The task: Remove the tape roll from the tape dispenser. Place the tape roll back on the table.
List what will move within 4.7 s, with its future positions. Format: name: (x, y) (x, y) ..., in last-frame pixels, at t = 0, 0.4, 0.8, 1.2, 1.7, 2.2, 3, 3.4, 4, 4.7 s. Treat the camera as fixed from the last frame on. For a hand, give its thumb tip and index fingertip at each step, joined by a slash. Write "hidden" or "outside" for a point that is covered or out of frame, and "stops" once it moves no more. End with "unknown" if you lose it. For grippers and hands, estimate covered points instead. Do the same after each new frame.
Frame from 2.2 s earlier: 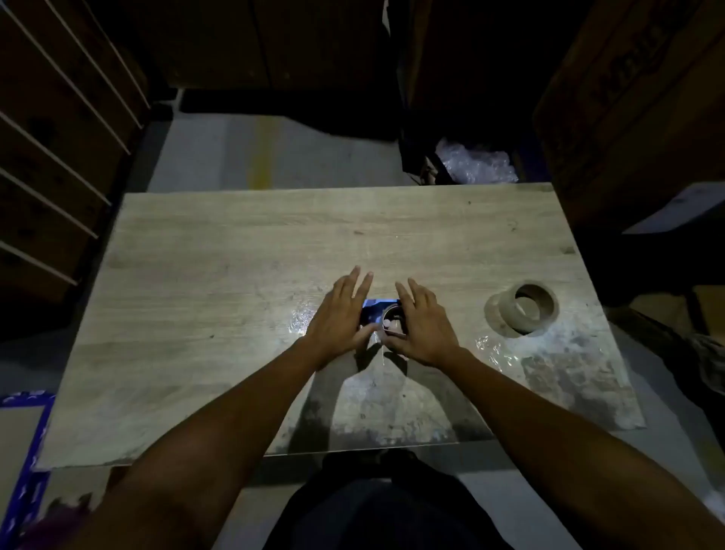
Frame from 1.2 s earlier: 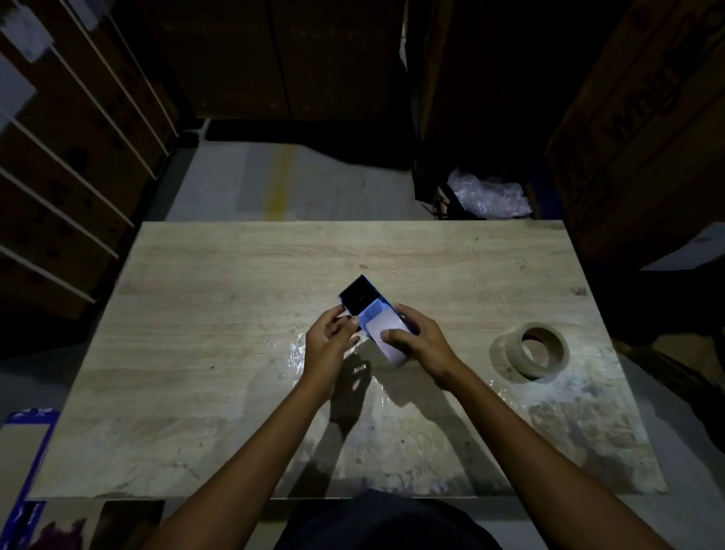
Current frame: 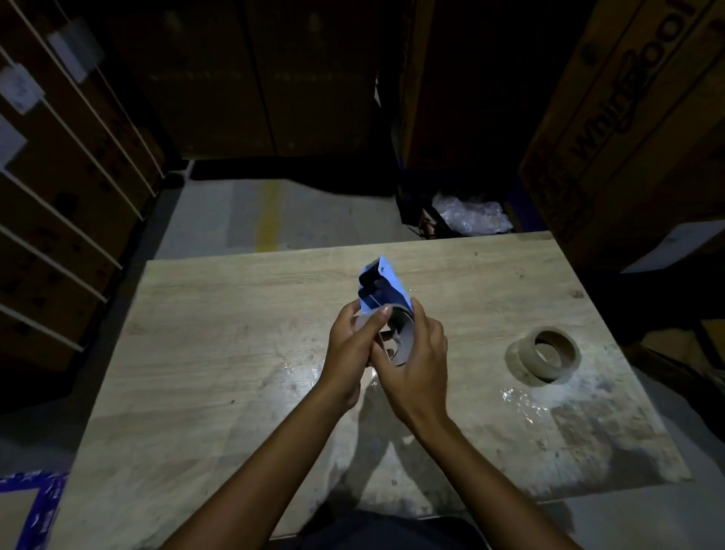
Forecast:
blue tape dispenser: (383, 289) (374, 303) (363, 307) (349, 294) (330, 289) (338, 298) (358, 359) (358, 362) (363, 359) (376, 355)
nearly empty tape roll: (387, 335) (355, 345) (346, 364) (347, 345) (337, 331) (343, 340) (364, 386) (366, 383) (380, 353) (447, 317)
left hand: (389, 309)/(385, 300) (360, 308)/(377, 310) (359, 326)/(368, 334) (334, 300)/(363, 316) (330, 303)/(343, 303) (331, 325)/(337, 311) (359, 389)/(356, 385) (352, 386)/(354, 386) (355, 342)/(363, 340) (408, 301)/(417, 294)
right hand: (372, 341)/(411, 298) (374, 341)/(386, 307) (402, 310)/(387, 306) (376, 293)/(368, 297) (311, 357)/(343, 300) (328, 363)/(354, 316) (350, 381)/(369, 369) (352, 391)/(372, 354) (383, 331)/(384, 315) (468, 292)/(420, 296)

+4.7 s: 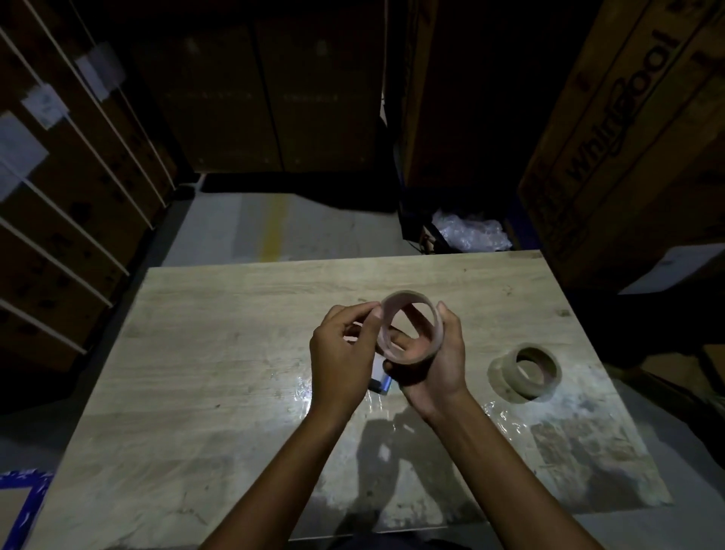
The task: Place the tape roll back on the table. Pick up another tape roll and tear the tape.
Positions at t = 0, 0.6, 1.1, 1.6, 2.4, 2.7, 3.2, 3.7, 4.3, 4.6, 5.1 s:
nearly empty tape roll: (409, 327) (422, 329) (432, 322) (499, 310) (521, 311) stops
full clear tape roll: (531, 371) (531, 371) (531, 371) (531, 371) (531, 371) (531, 371) (526, 370) (524, 362) (482, 323) (451, 309) (423, 307)
left hand: (373, 311)/(383, 305) (402, 300)/(439, 306) (405, 291)/(443, 299) (479, 293)/(484, 286) (503, 319)/(507, 303) (503, 324)/(507, 302) (501, 360)/(503, 353) (500, 356)/(503, 347) (448, 329)/(451, 315) (410, 313)/(417, 297) (416, 296)/(414, 280)
right hand: (432, 304)/(390, 308) (399, 334)/(447, 279) (420, 344)/(467, 291) (490, 317)/(520, 292) (521, 321)/(532, 308) (530, 323)/(543, 313) (522, 379)/(545, 336) (517, 363)/(547, 335) (466, 353)/(526, 290) (430, 339)/(487, 273) (445, 299)/(406, 295)

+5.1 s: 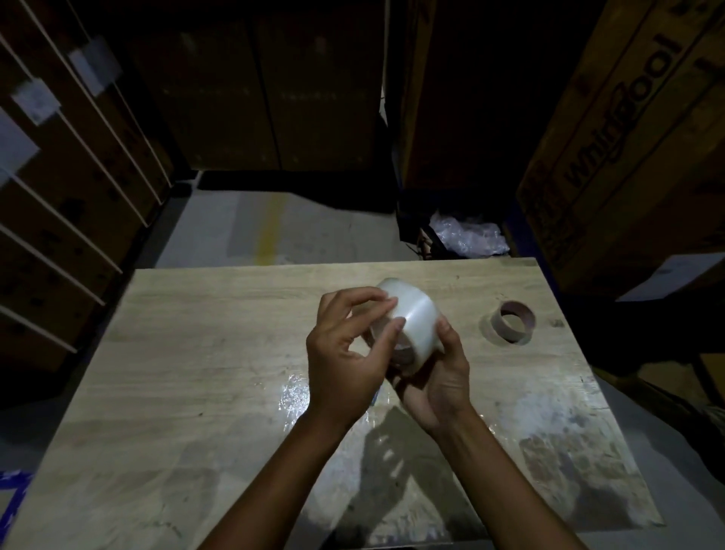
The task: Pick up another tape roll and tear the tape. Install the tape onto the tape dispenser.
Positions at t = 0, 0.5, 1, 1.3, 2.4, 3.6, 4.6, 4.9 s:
blue tape dispenser: (349, 377) (349, 377) (349, 377) (349, 377) (349, 377) (351, 376) (331, 364) (330, 364)
full clear tape roll: (404, 324) (376, 323) (358, 305) (347, 299) (337, 290) (379, 359) (363, 381) (362, 383)
left hand: (395, 316)/(393, 299) (352, 309)/(356, 296) (312, 300)/(319, 283) (303, 291)/(322, 290) (299, 271)/(314, 268) (351, 374)/(352, 356) (349, 385)/(351, 390) (339, 389)/(336, 388)
right hand: (424, 320)/(389, 310) (392, 313)/(367, 308) (322, 325)/(399, 271) (304, 325)/(385, 263) (328, 302)/(367, 262) (375, 352)/(375, 359) (348, 395)/(383, 359) (343, 404)/(379, 361)

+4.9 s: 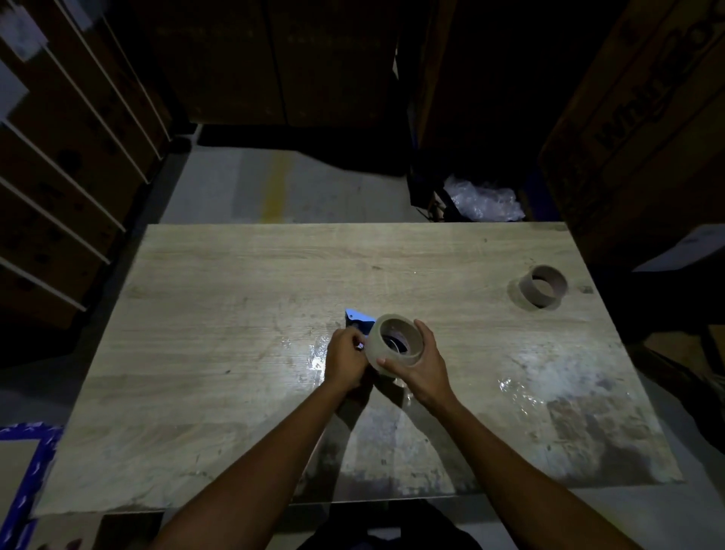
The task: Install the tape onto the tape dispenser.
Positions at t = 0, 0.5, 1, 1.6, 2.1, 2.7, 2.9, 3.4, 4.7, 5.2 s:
blue tape dispenser: (360, 324) (358, 324) (358, 323) (365, 327) (368, 311) (386, 283) (395, 281) (421, 271) (435, 244) (420, 238)
full clear tape roll: (394, 344) (385, 347) (383, 349) (381, 353) (382, 346) (414, 331) (423, 333) (437, 325) (428, 304) (410, 296)
left hand: (368, 349)/(367, 348) (355, 336)/(367, 352) (367, 335)/(374, 351) (366, 349)/(364, 346) (358, 335)/(365, 332) (386, 307)/(391, 298) (398, 301)/(402, 302) (413, 289)/(414, 290) (422, 276)/(421, 283) (404, 268)/(407, 271)
right hand: (378, 363)/(413, 322) (360, 363)/(401, 325) (357, 359)/(397, 328) (361, 383)/(396, 328) (366, 356)/(393, 314) (414, 331)/(394, 320) (424, 333)/(405, 311) (433, 337)/(437, 285) (436, 271)/(426, 265) (420, 260)/(420, 258)

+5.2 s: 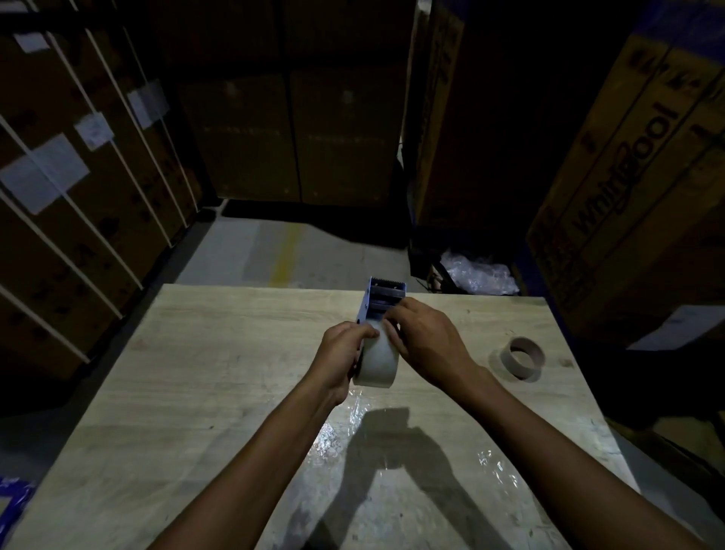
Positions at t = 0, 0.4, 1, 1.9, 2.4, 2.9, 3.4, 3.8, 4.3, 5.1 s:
blue tape dispenser: (382, 305) (369, 305) (349, 290) (365, 303) (373, 301) (384, 305) (382, 312) (374, 334) (375, 348) (352, 338)
full clear tape roll: (377, 356) (363, 356) (354, 343) (361, 350) (366, 349) (376, 354) (373, 360) (364, 373) (371, 382) (375, 359)
left hand: (373, 331)/(375, 334) (361, 321)/(364, 330) (339, 297)/(365, 306) (343, 308)/(374, 329) (352, 305)/(384, 320) (377, 319)/(385, 333) (369, 325)/(384, 326) (343, 312)/(385, 323) (378, 353)/(393, 347) (342, 340)/(364, 335)
right hand: (385, 325)/(387, 323) (367, 326)/(369, 324) (359, 308)/(367, 299) (366, 284)/(373, 285) (370, 254)/(377, 268) (386, 254)/(387, 265) (387, 288)/(385, 299) (374, 314)/(362, 314) (367, 346)/(370, 321) (389, 318)/(365, 327)

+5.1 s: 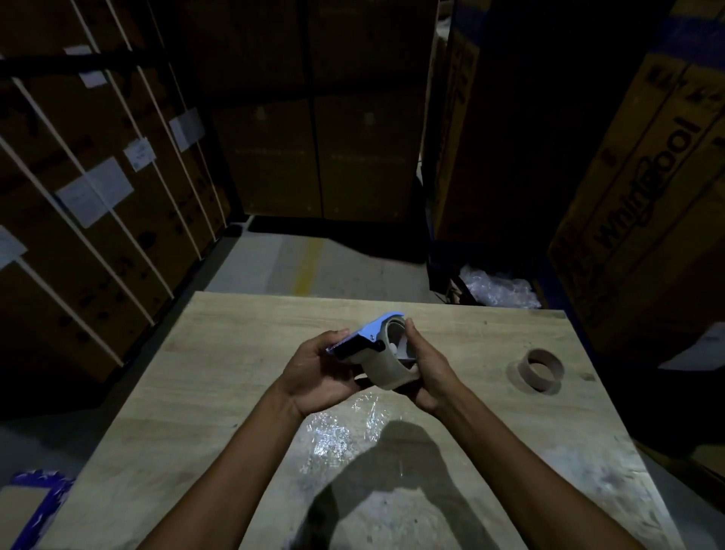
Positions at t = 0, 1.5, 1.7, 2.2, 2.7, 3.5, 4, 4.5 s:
blue tape dispenser: (368, 338) (355, 355) (347, 356) (342, 375) (347, 396) (345, 409) (316, 426) (358, 440)
full clear tape roll: (390, 358) (374, 374) (366, 378) (357, 395) hidden hidden hidden (386, 400)
left hand: (359, 337)/(380, 335) (328, 374)/(332, 379) (322, 372)/(331, 373) (325, 384)/(329, 382) (328, 404)/(335, 403) (330, 446)/(343, 420) (335, 450)/(335, 433) (345, 446)/(341, 409)
right hand: (404, 321)/(381, 329) (368, 354)/(386, 321) (356, 352)/(374, 334) (339, 374)/(352, 356) (338, 410)/(352, 397) (335, 424)/(348, 409) (312, 404)/(319, 400) (345, 423)/(353, 406)

